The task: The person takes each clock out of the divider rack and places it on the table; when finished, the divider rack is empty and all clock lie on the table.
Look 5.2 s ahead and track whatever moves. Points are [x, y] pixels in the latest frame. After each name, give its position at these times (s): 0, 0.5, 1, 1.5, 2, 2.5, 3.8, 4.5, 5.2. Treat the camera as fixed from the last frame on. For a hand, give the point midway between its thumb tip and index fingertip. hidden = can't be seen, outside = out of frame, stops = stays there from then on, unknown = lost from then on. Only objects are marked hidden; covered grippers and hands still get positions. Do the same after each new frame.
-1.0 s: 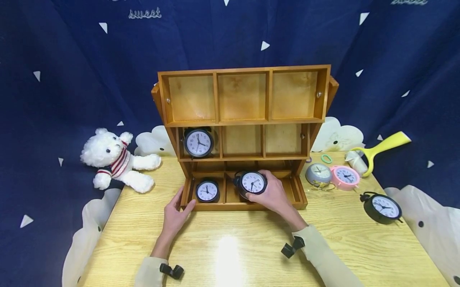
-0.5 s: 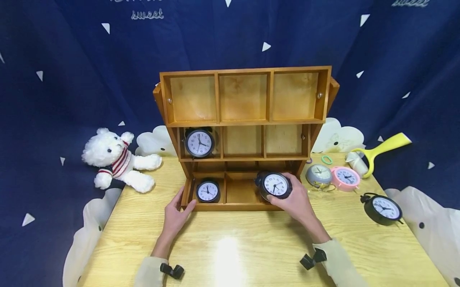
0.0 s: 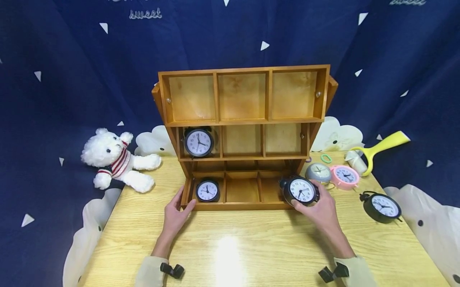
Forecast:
black twin-bell alarm clock: [300, 191] [329, 199] [346, 208] [349, 211] stops
left hand: [192, 192] [191, 193] [191, 193] [191, 193] [191, 193] [191, 193] [192, 192] [180, 178] [193, 148]
right hand: [304, 192] [332, 200] [350, 207] [352, 212] [353, 211] [346, 201] [298, 191] stops

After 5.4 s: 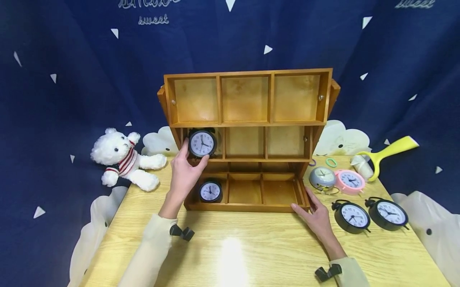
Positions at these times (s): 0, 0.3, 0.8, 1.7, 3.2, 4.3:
black twin-bell alarm clock: [202, 143] [203, 143] [204, 143] [204, 144] [166, 183] [137, 206]
left hand: [200, 147] [204, 145] [207, 145] [208, 145] [170, 185] [139, 208]

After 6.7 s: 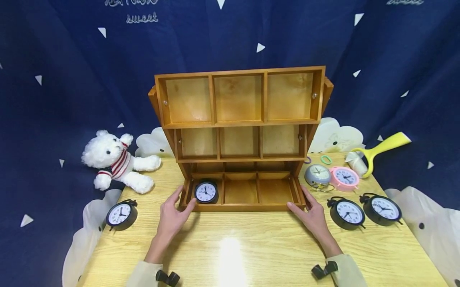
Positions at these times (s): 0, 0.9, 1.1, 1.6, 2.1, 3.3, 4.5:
small black alarm clock: [206, 191] [207, 191] [207, 191] [207, 190] [209, 190] [191, 186] [158, 200]
left hand: [191, 192] [209, 191] [209, 192] [211, 194] [211, 194] [196, 189] [161, 199]

